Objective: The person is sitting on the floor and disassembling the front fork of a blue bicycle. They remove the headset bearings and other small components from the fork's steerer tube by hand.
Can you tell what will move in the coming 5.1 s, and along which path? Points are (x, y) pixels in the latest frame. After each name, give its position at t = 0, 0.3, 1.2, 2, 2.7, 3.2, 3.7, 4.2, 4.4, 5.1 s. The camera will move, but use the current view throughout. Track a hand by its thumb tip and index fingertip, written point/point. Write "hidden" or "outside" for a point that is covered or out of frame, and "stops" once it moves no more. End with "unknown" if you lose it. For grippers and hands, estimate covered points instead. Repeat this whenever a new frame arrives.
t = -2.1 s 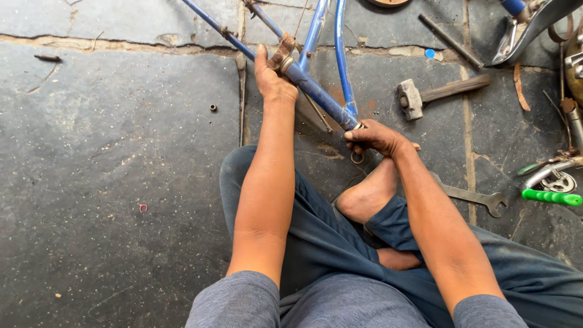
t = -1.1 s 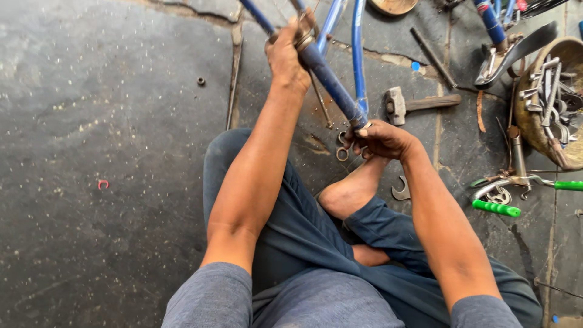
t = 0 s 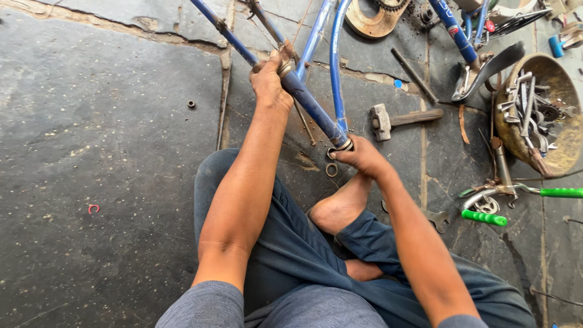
blue bicycle frame: (334, 59) (332, 58) (333, 48) (339, 38) (344, 22) (347, 22) (348, 21) (348, 21) (348, 20) (339, 37)
left hand: (273, 54)/(266, 61) (273, 58)/(266, 64) (271, 56)/(272, 60) (269, 61)/(282, 57) (269, 61)/(279, 61) (272, 62)/(275, 67) (272, 63)/(282, 61) (272, 62)/(278, 64) (271, 62)/(280, 62) (268, 59)/(283, 54)
right hand: (335, 156)/(344, 147) (329, 154)/(346, 141) (328, 158)/(347, 145) (332, 158)/(351, 148) (332, 160)/(349, 154) (344, 162)/(338, 158) (331, 156)/(353, 152) (339, 164)/(338, 164) (333, 166)/(342, 162) (339, 162)/(333, 161)

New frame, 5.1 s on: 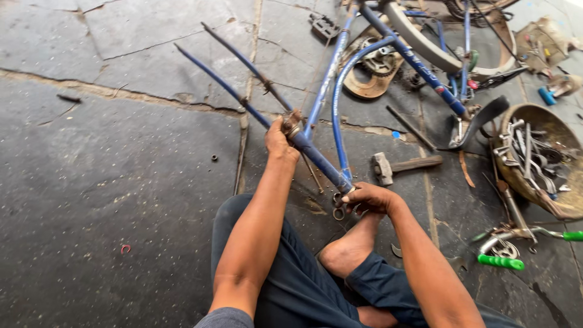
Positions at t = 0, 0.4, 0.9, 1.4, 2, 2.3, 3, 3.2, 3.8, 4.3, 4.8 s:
blue bicycle front fork: (255, 113) (256, 115) (256, 114) (262, 117) (269, 125) (267, 117) (263, 111) (260, 113) stops
blue bicycle frame: (336, 96) (336, 92) (336, 94) (343, 94) (348, 98) (345, 97) (341, 94) (338, 95) (334, 98) (330, 96) (327, 98)
threaded metal headset ring: (350, 191) (351, 191) (349, 191) (360, 197) (370, 202) (366, 200) (362, 198) (358, 199) hidden hidden hidden
left hand: (280, 116)/(292, 111) (281, 120)/(285, 121) (282, 119)/(285, 120) (289, 126)/(291, 128) (290, 139)/(302, 126) (278, 130)/(298, 120) (262, 123)/(286, 115) (259, 122)/(287, 116) (268, 127)/(290, 120) (267, 128)/(286, 122) (266, 126)/(284, 120)
right hand: (346, 199)/(341, 199) (341, 200)/(349, 194) (348, 186)/(347, 187) (362, 186)/(354, 191) (379, 193)/(362, 193) (376, 192)/(361, 192) (376, 167)/(350, 176) (381, 168)/(349, 180) (338, 165)/(339, 155) (304, 140)/(299, 133) (299, 144)/(299, 134)

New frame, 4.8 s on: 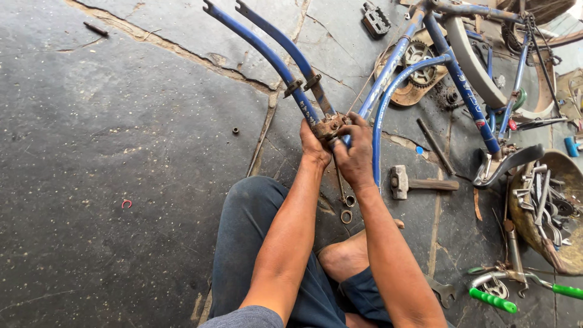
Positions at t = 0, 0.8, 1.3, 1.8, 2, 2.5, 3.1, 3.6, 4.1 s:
blue bicycle front fork: (302, 99) (305, 100) (305, 104) (307, 106) (306, 106) (307, 109) (323, 92) (318, 91) (311, 98)
blue bicycle frame: (383, 102) (387, 103) (385, 106) (389, 105) (388, 113) (389, 112) (417, 98) (411, 97) (408, 99)
threaded metal headset ring: hidden hidden (375, 209) (370, 207) (371, 210) (370, 213) (393, 204) (380, 214) (375, 214)
left hand: (307, 114)/(327, 112) (311, 114)/(335, 114) (305, 119)/(321, 120) (308, 117)/(325, 126) (308, 119)/(328, 124) (308, 123)/(326, 128) (328, 106)/(354, 110) (329, 109)/(347, 117) (314, 115)/(344, 117)
right hand: (341, 142)/(344, 132) (369, 160)/(374, 151) (361, 207)/(382, 189) (367, 215)/(368, 200) (367, 216)/(366, 208) (363, 219)/(364, 212) (377, 214)/(385, 209) (371, 221)/(369, 216) (363, 217)/(378, 217)

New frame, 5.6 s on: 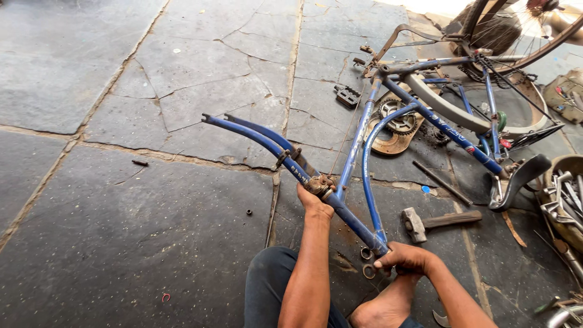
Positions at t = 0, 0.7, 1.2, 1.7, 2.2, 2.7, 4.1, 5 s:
blue bicycle frame: (368, 146) (372, 144) (379, 137) (378, 135) (378, 137) (375, 135) (378, 136) (382, 138)
right hand: (377, 265)/(378, 262) (384, 264)/(382, 258) (376, 265)/(380, 257) (383, 258)/(381, 249) (375, 264)/(377, 254) (381, 257)/(382, 248) (376, 264)/(379, 258) (380, 267)/(379, 260)

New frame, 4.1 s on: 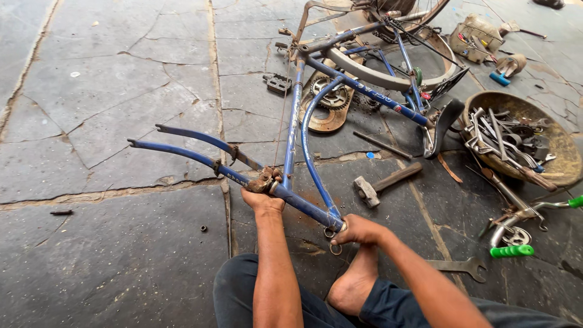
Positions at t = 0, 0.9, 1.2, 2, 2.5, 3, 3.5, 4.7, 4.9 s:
blue bicycle frame: (306, 120) (309, 122) (307, 138) (306, 147) (301, 133) (301, 128) (304, 119) stops
left hand: (244, 183)/(263, 168) (250, 177)/(263, 175) (250, 180)/(265, 169) (257, 176)/(268, 165) (248, 179)/(263, 164) (252, 182)/(262, 172) (248, 180)/(262, 168) (258, 171)/(266, 166) (262, 172)/(265, 165)
right hand: (333, 243)/(336, 236) (338, 244)/(337, 238) (334, 237)/(347, 222) (336, 245)/(339, 235) (337, 237)/(337, 230) (334, 243)/(337, 233) (338, 235)/(335, 227) (335, 243)/(338, 242) (333, 239)/(342, 227)

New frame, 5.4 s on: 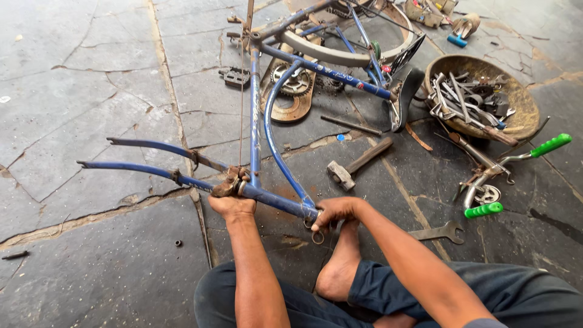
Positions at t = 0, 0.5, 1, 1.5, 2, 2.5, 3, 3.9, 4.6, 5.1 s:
blue bicycle frame: (270, 108) (268, 106) (269, 111) (268, 111) (269, 114) (265, 122) (261, 123) (268, 116) (268, 111) (271, 112)
right hand: (315, 229)/(316, 226) (308, 227)/(321, 215) (315, 231)/(313, 227) (309, 234)/(319, 217) (312, 237)/(314, 225) (319, 229)/(316, 225) (308, 229)/(320, 211) (316, 226)/(315, 221) (318, 223)/(317, 219) (312, 228)/(319, 217)

